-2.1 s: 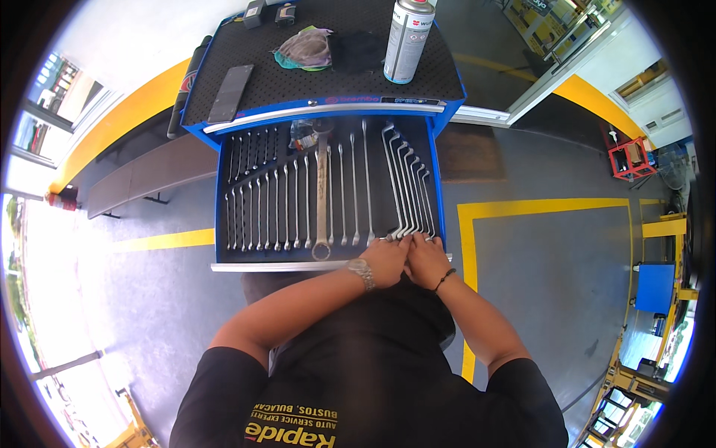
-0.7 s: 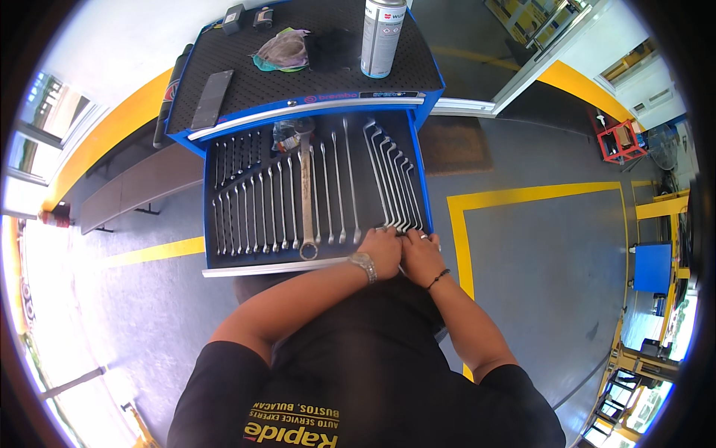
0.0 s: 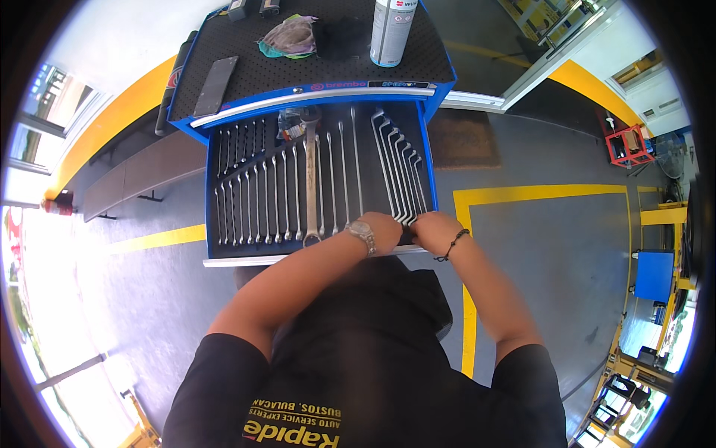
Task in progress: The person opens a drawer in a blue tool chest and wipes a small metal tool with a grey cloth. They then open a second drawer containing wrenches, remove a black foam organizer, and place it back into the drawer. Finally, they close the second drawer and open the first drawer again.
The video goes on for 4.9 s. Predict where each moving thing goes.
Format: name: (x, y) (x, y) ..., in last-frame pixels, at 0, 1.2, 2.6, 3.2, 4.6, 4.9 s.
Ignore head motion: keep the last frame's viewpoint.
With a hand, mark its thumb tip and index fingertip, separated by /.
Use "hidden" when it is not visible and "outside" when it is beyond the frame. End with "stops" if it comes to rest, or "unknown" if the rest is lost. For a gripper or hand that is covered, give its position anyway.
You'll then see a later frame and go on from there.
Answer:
left hand: (398, 241)/(387, 241) (360, 263)/(373, 236) (364, 236)/(374, 229) (370, 237)/(373, 232) (365, 243)/(370, 239) (369, 244)/(368, 240)
right hand: (419, 239)/(419, 236) (408, 230)/(415, 231) (377, 262)/(392, 241) (375, 254)/(395, 240) (387, 249)/(393, 242) (388, 248)/(393, 243)

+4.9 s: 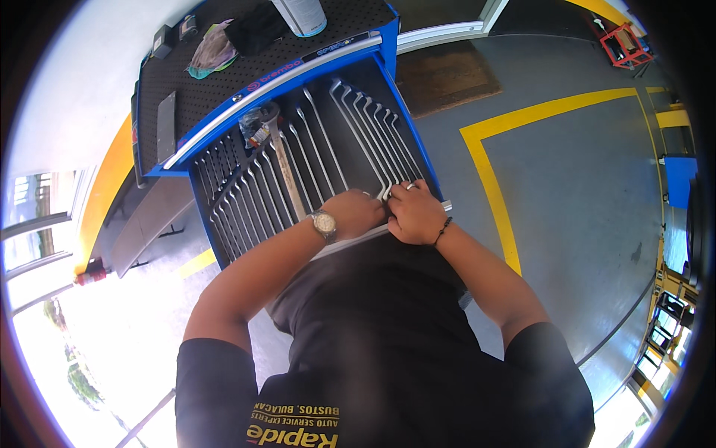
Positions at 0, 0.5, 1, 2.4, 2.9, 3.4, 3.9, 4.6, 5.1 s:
left hand: (372, 220)/(371, 215) (372, 219)/(370, 213) (370, 207)/(378, 194) (372, 219)/(378, 215) (376, 219)/(381, 214) (376, 220)/(380, 216) (379, 220)/(384, 217) (379, 222)/(388, 214) (343, 192)/(337, 176)
right hand: (392, 219)/(397, 212) (394, 218)/(399, 211) (396, 218)/(397, 211) (397, 230)/(399, 214) (395, 234)/(396, 212) (397, 233)/(399, 212) (397, 233)/(397, 202) (398, 223)/(399, 211) (391, 221)/(394, 208)

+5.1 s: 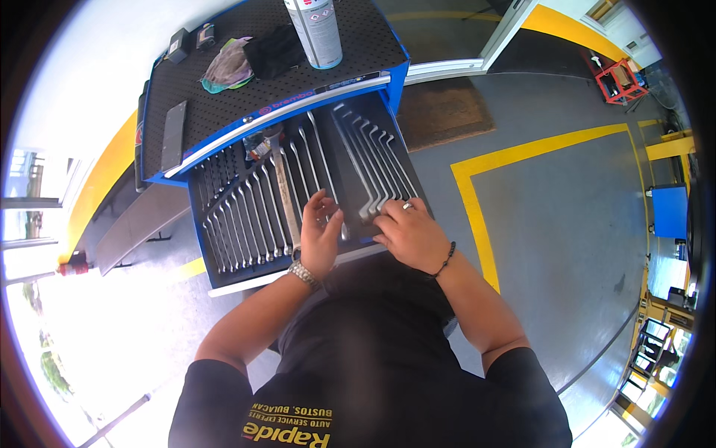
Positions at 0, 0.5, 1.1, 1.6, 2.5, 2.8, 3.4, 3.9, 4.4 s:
narrow black foam tray of offset ring wrenches: (373, 159) (378, 165) (467, 215) (478, 213) (429, 222) (414, 211) (399, 210) (420, 218) (487, 196)
wide black foam tray of combination wrenches: (267, 195) (267, 195) (267, 195) (267, 195) (266, 181) (265, 188) (271, 180) (275, 205) (279, 211)
blue tool chest drawer with silver handle: (302, 190) (302, 190) (302, 190) (302, 190) (302, 190) (302, 190) (309, 176) (305, 199) (308, 204)
left hand: (335, 210)/(330, 196) (363, 184)/(367, 186) (454, 273)/(448, 252) (375, 254)/(365, 232) (348, 254)/(341, 244) (343, 245)/(349, 239) (285, 208)/(294, 189) (303, 268)/(301, 266) (305, 274)/(300, 278)
right hand: (379, 240)/(382, 228) (425, 200)/(426, 185) (503, 243)/(488, 227) (502, 250)/(490, 231) (462, 240)/(451, 218) (446, 225)/(434, 207) (433, 213)/(421, 205) (458, 235)/(449, 210) (516, 232)/(504, 209)

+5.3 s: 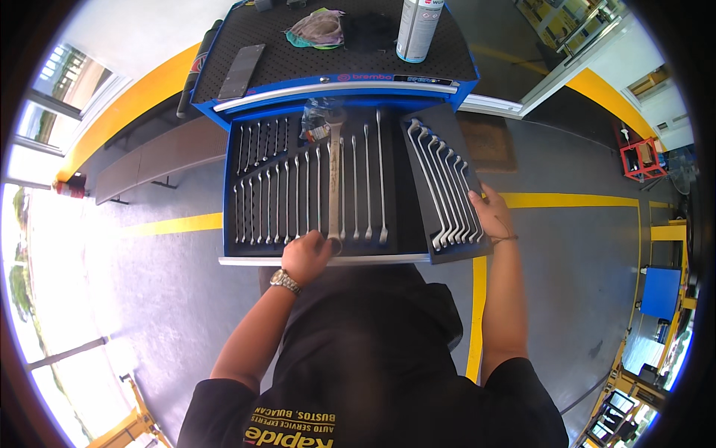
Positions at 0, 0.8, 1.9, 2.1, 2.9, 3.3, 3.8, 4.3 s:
narrow black foam tray of offset ring wrenches: (445, 185) (432, 193) (219, 238) (222, 242) (231, 265) (222, 274) (251, 266) (256, 251)
wide black foam tray of combination wrenches: (311, 185) (306, 183) (310, 181) (309, 183) (304, 178) (302, 175) (299, 162) (300, 153)
left hand: (328, 243)/(319, 246) (359, 232)/(360, 230) (199, 248)/(211, 234) (199, 252)/(211, 238) (207, 275)/(219, 258) (200, 281)/(214, 263) (228, 268)/(242, 252) (232, 255)/(247, 237)
right hand: (471, 193)/(476, 182) (466, 200)/(465, 200) (375, 199)/(391, 204) (372, 211)/(383, 200) (373, 179)/(377, 186) (362, 170)/(361, 180) (367, 176)/(366, 180) (362, 172)/(357, 173)

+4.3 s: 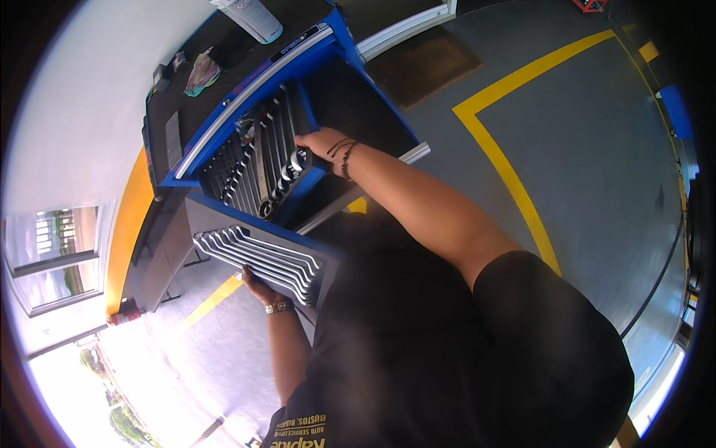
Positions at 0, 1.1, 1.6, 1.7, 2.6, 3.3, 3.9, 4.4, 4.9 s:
narrow black foam tray of offset ring wrenches: (262, 255) (257, 276) (256, 269) (260, 265) (357, 109) (356, 117) (362, 108) (362, 117) (363, 119)
wide black foam tray of combination wrenches: (253, 160) (264, 167) (261, 173) (261, 174) (240, 183) stops
left hand: (242, 268)/(251, 248) (240, 284)/(249, 264) (239, 284)/(247, 264) (240, 283)/(248, 265) (332, 104)/(340, 112) (344, 127)/(323, 128) (346, 124)/(336, 122) (340, 128)/(328, 125) (342, 132)/(333, 128)
right hand: (292, 139)/(297, 143) (322, 164)/(329, 130) (342, 190)/(343, 150) (343, 190)/(346, 147) (402, 136)/(406, 113) (405, 145)/(404, 123) (415, 142)/(422, 113) (415, 189)/(413, 132) (421, 184)/(423, 132)

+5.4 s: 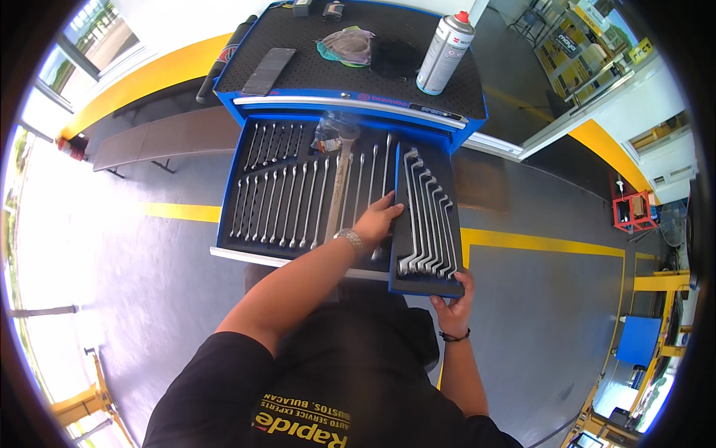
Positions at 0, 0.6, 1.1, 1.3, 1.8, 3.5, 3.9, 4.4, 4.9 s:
narrow black foam tray of offset ring wrenches: (426, 215) (433, 241) (423, 232) (424, 225) (425, 222) (422, 203) stops
left hand: (401, 206)/(396, 194) (405, 229)/(399, 219) (401, 221)/(392, 213) (405, 222)/(392, 214) (406, 248)/(392, 225) (396, 277)/(387, 230) stops
right hand: (429, 300)/(457, 274) (434, 324)/(476, 289) (423, 318)/(455, 262) (426, 306)/(459, 252) (433, 300)/(462, 253) (423, 277)/(448, 243) stops

